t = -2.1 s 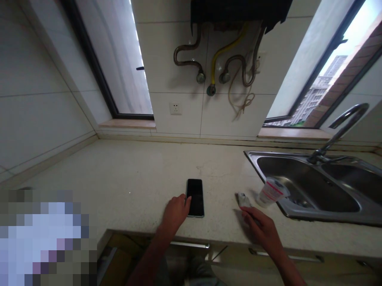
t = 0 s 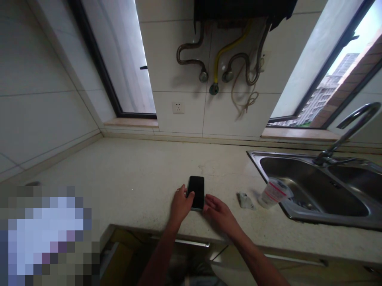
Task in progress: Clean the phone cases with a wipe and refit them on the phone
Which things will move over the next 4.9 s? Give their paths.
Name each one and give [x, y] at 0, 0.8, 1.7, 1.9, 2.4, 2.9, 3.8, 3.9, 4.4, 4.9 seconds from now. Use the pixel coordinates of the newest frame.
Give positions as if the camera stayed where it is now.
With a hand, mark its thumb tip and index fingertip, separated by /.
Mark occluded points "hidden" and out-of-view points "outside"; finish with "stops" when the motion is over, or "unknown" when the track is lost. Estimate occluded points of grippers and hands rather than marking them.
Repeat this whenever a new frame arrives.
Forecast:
smartphone with black screen and white back: [196, 192] [196, 187] [196, 185] [196, 184] [195, 182] [194, 181] [202, 174] [202, 174] [204, 176] [201, 190]
light blue cartoon phone case: hidden hidden hidden hidden hidden hidden hidden hidden [209, 178] [204, 190]
left hand: [192, 192]/[185, 186] [192, 170]/[190, 169] [190, 165]/[189, 172] [190, 163]/[189, 171] [190, 163]/[191, 168] [192, 163]/[193, 166] [209, 189]/[197, 161] [209, 189]/[197, 161] [210, 194]/[200, 165] [210, 203]/[202, 181]
right hand: [204, 207]/[204, 196] [204, 199]/[202, 185] [202, 204]/[198, 189] [202, 202]/[198, 188] [199, 201]/[196, 187] [196, 198]/[196, 186] [202, 194]/[202, 179] [202, 194]/[202, 179] [204, 196]/[204, 181] [211, 209]/[202, 192]

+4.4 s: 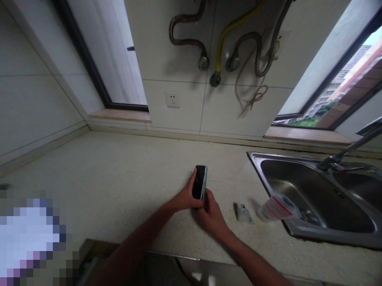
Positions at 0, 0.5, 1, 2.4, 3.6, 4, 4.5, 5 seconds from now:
smartphone with black screen and white back: [199, 184] [194, 201] [191, 213] [172, 205] [166, 205] stops
light blue cartoon phone case: [204, 187] [197, 201] [216, 205] [211, 212] [216, 211] stops
left hand: [204, 205]/[195, 169] [203, 218]/[197, 187] [191, 227]/[201, 208] [180, 209]/[172, 196] [171, 214]/[169, 203] [189, 224]/[191, 213] [204, 230]/[206, 223] [214, 233]/[213, 217]
right hand: [197, 208]/[198, 189] [203, 224]/[195, 203] [229, 220]/[220, 201] [218, 227]/[215, 215] [240, 228]/[234, 218] [276, 226]/[276, 224] [282, 213]/[286, 208] [285, 210]/[281, 206]

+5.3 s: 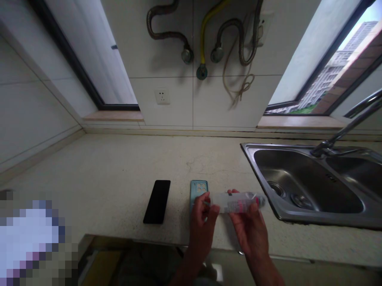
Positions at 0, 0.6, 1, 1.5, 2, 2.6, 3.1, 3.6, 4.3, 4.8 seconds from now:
small gray-white wipe: [231, 201] [231, 201] [231, 201] [231, 201] [231, 201] [228, 184] [219, 193] [213, 181] [218, 183] [218, 181]
translucent squeeze bottle with pink label: [236, 203] [229, 209] [222, 205] [227, 207] [262, 195] [261, 186] [248, 166] [245, 170] [251, 173] [244, 178]
left hand: [215, 205]/[209, 194] [205, 204]/[208, 197] [189, 197]/[200, 204] [199, 196]/[209, 201] [224, 200]/[218, 190] [223, 186]/[219, 174] [216, 190]/[221, 175] [211, 178]/[209, 168] [211, 180]/[218, 173] [212, 178]/[217, 171]
right hand: [254, 201]/[244, 196] [245, 207]/[239, 202] [237, 200]/[233, 197] [242, 204]/[237, 197] [272, 194]/[276, 192] [267, 184]/[269, 181] [251, 165]/[251, 159] [251, 167]/[252, 163] [248, 176]/[250, 164] [239, 182]/[239, 171]

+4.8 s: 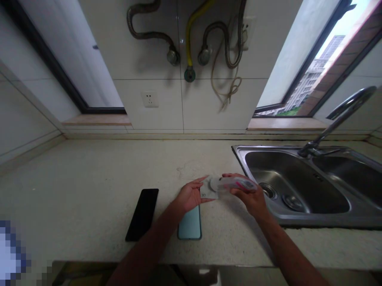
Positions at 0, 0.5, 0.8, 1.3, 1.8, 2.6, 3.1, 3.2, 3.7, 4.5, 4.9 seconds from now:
light blue cartoon phone case: [190, 217] [190, 217] [190, 217] [190, 217] [190, 217] [190, 217] [190, 217] [190, 217] [190, 213] [193, 197] [193, 197]
small gray-white wipe: [208, 189] [198, 197] [197, 202] [199, 206] [196, 201] [193, 188] [197, 187] [198, 191] [213, 191] [204, 193] [207, 182]
translucent squeeze bottle with pink label: [236, 185] [235, 179] [234, 178] [234, 184] [248, 177] [241, 180] stops
left hand: [203, 185]/[209, 177] [201, 180]/[210, 180] [207, 183]/[211, 186] [210, 184]/[215, 183] [205, 180]/[208, 182] [188, 169]/[195, 166] [188, 173]/[196, 166] [192, 176]/[198, 168] [194, 185]/[187, 180] [186, 169]/[190, 174] [182, 169]/[199, 174]
right hand: [230, 189]/[230, 177] [246, 173]/[242, 170] [240, 176]/[236, 170] [227, 187]/[229, 175] [240, 178]/[244, 178] [270, 186]/[280, 180] [200, 186]/[199, 174] [200, 188]/[198, 182] [212, 179]/[215, 184] [207, 182]/[207, 184] [214, 175]/[213, 177]

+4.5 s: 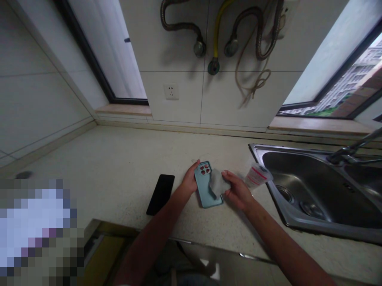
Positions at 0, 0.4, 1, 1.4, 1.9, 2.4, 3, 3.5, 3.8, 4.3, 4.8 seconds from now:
small gray-white wipe: [218, 184] [222, 174] [207, 173] [203, 188] [211, 171] [204, 191] [210, 172] [206, 170] [204, 171] [200, 201] [218, 196]
left hand: [201, 160]/[204, 165] [198, 160]/[213, 166] [197, 161]/[214, 165] [188, 158]/[205, 160] [203, 162]/[220, 168] [189, 159]/[202, 160] [199, 161]/[212, 167] [202, 162]/[212, 165] [203, 163]/[216, 169] [193, 158]/[207, 160] [193, 158]/[209, 158]
right hand: [222, 174]/[222, 176] [229, 168]/[228, 170] [207, 188]/[196, 178] [205, 206]/[193, 200] [201, 192]/[201, 172] [202, 217]/[197, 204] [203, 200]/[207, 178] [205, 179]/[203, 168] [206, 179]/[200, 173] [205, 207]/[196, 207] [225, 202]/[214, 199]

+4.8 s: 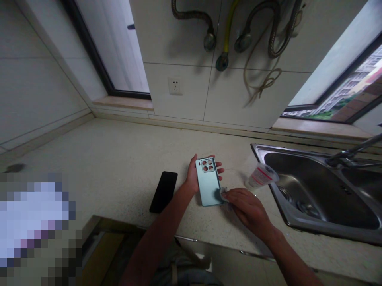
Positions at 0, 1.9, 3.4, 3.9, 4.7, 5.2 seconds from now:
light blue cartoon phone case: [209, 182] [210, 174] [210, 173] [214, 179] [211, 175] [210, 175]
small gray-white wipe: [224, 195] [220, 204] [207, 180] [221, 157] [206, 167] [206, 190]
left hand: [198, 155]/[214, 157] [213, 163]/[211, 166] [199, 157]/[216, 158] [207, 159]/[220, 158] [198, 158]/[218, 163] [198, 157]/[215, 159]
right hand: [231, 202]/[220, 198] [221, 196]/[217, 193] [206, 207]/[201, 187] [212, 175]/[219, 156] [199, 195]/[198, 172] [205, 218]/[198, 198]

